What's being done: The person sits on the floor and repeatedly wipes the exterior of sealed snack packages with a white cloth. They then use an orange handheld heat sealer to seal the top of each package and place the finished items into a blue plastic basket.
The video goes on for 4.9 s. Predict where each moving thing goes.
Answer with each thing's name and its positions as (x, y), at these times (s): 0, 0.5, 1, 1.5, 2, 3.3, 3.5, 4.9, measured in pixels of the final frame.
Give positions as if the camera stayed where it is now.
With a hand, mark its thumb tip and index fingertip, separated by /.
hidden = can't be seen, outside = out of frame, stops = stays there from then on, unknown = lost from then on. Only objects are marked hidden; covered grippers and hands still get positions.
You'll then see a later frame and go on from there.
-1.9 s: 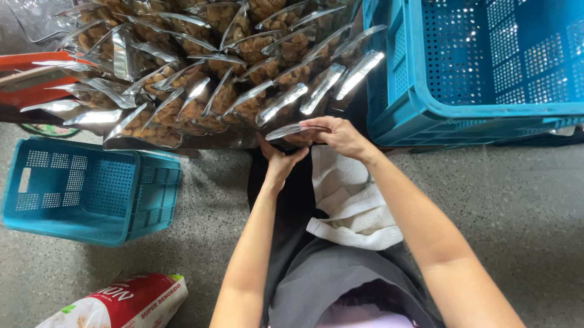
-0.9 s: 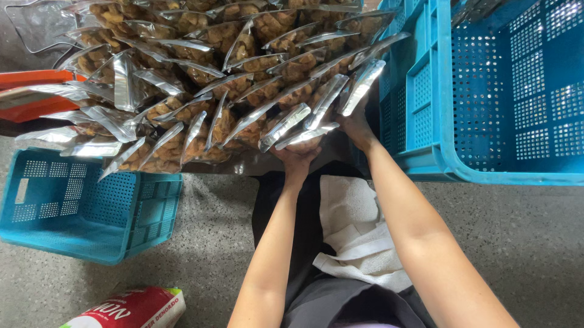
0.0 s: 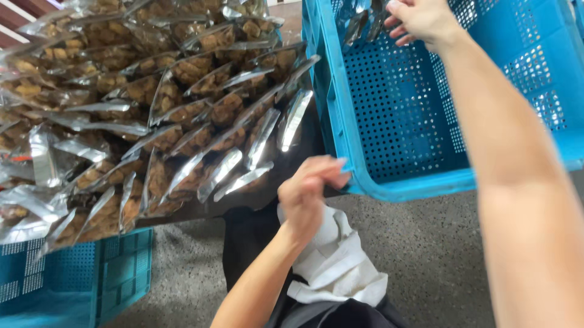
clear and silver snack pouch: (365, 20) (368, 17) (318, 145) (233, 273) (305, 253) (288, 238) (298, 247) (287, 282)
white cloth: (336, 260) (336, 260) (336, 260) (327, 251) (393, 256) (317, 255) (367, 255) (318, 266)
left hand: (311, 183)/(337, 170) (397, 93)/(377, 58) (295, 187)/(298, 143) (192, 318)/(211, 284) (265, 265)/(282, 250) (269, 254)/(280, 252) (269, 257)/(277, 253) (272, 302)/(281, 302)
right hand: (386, 2)/(384, 9) outside (328, 236)/(312, 229) (303, 313)/(313, 291) (481, 278)/(447, 246) (309, 315)/(296, 295) (413, 278)/(391, 266) (308, 324)/(293, 285)

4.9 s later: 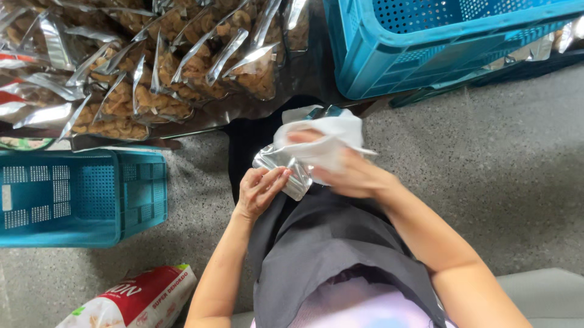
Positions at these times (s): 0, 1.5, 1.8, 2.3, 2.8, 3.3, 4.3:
clear and silver snack pouch: (294, 162) (288, 151) (293, 156) (296, 157) (311, 172) (310, 166) (307, 160)
white cloth: (324, 144) (330, 150) (356, 141) (337, 137) (346, 150) (341, 145) (359, 143)
left hand: (279, 177)/(288, 172) (282, 160)/(283, 160) (288, 169)/(289, 168) (283, 168)/(281, 171) (337, 139)/(344, 124) (314, 129)/(315, 122) (328, 119)/(321, 121)
right hand: (313, 174)/(299, 143) (317, 181)/(308, 165) (352, 146)/(329, 142) (340, 123)/(337, 119) (354, 164)/(347, 161) (334, 130)/(325, 124) (357, 123)/(358, 113)

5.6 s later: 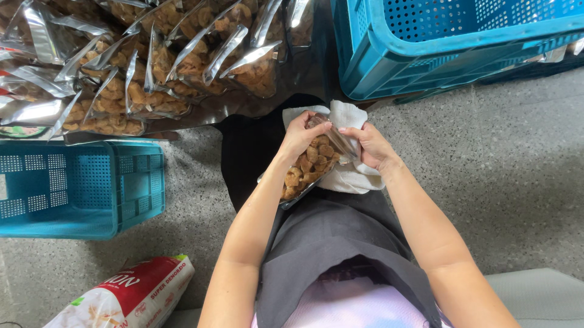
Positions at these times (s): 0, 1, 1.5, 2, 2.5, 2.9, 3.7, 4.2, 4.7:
clear and silver snack pouch: (310, 160) (309, 167) (307, 167) (304, 166) (236, 189) (174, 113) (177, 103) (174, 107) (180, 100)
white cloth: (347, 148) (339, 148) (345, 148) (347, 150) (331, 157) (335, 165) stops
left hand: (329, 125)/(324, 122) (315, 121)/(320, 122) (319, 122)/(322, 126) (322, 122)/(323, 125) (233, 165)/(234, 158) (177, 117)/(174, 110) (220, 108)/(180, 107) (223, 109)/(180, 115) (243, 120)/(228, 118)
right hand: (342, 130)/(336, 121) (326, 135)/(331, 124) (323, 131)/(320, 125) (348, 162)/(370, 162) (307, 211)/(297, 185) (198, 104)/(185, 88) unknown

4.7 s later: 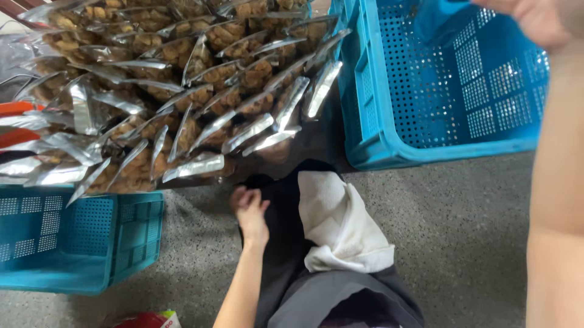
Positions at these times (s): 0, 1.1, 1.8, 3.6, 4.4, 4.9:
clear and silver snack pouch: hidden (293, 217) (286, 221) (303, 266) (296, 232) (314, 247)
white cloth: (342, 225) (392, 199) (325, 210) (327, 214) (338, 221) (339, 201)
left hand: (258, 190)/(242, 185) (272, 238)/(279, 214) (285, 225)/(295, 219) (299, 268)/(308, 262) (300, 247)/(296, 253) (298, 257)/(298, 266)
right hand: outside (460, 211)/(435, 194) (300, 250)/(290, 231) (312, 261)/(306, 249) (328, 283)/(316, 259) (346, 210)/(342, 205)

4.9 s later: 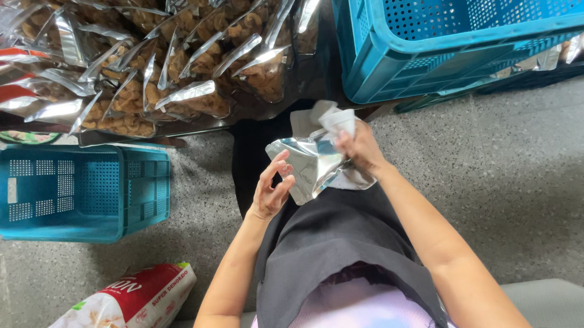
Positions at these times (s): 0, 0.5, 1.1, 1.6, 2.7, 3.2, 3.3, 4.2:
clear and silver snack pouch: (308, 164) (305, 166) (289, 149) (314, 187) (312, 168) (317, 169) stops
white cloth: (338, 137) (334, 141) (333, 157) (372, 144) (348, 153) (354, 154) (364, 157) (347, 150)
left hand: (293, 173)/(292, 177) (297, 173)/(296, 177) (298, 167)/(296, 170) (328, 166)/(334, 160) (319, 131)/(319, 128) (321, 132)/(322, 130) (326, 130)/(324, 128) (339, 136)/(333, 135)
right hand: (340, 128)/(338, 127) (333, 164)/(326, 143) (329, 207)/(314, 186) (422, 135)/(409, 122) (347, 160)/(347, 157) (369, 176)/(358, 169) (386, 169)/(377, 156) (348, 146)/(345, 141)

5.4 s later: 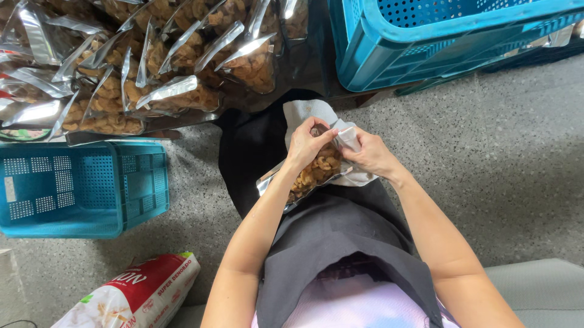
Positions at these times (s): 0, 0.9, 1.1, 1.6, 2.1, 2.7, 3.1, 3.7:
clear and silver snack pouch: (310, 169) (310, 169) (311, 169) (310, 169) (309, 164) (289, 167) (291, 182) (287, 183)
white cloth: (336, 141) (337, 135) (338, 136) (339, 136) (343, 143) (339, 147) (328, 143) (320, 141)
left hand: (336, 132)/(327, 129) (331, 128)/(327, 122) (323, 127)/(321, 122) (317, 129)/(319, 126) (318, 124)/(319, 123) (279, 129)/(283, 122) (312, 162)/(309, 161) (277, 176)/(273, 175)
right hand: (343, 150)/(339, 137) (338, 141)/(340, 131) (331, 135)/(339, 129) (325, 132)/(329, 119) (348, 157)/(347, 152) (333, 151)/(332, 145) (329, 157)/(328, 156) (327, 175)/(316, 164)

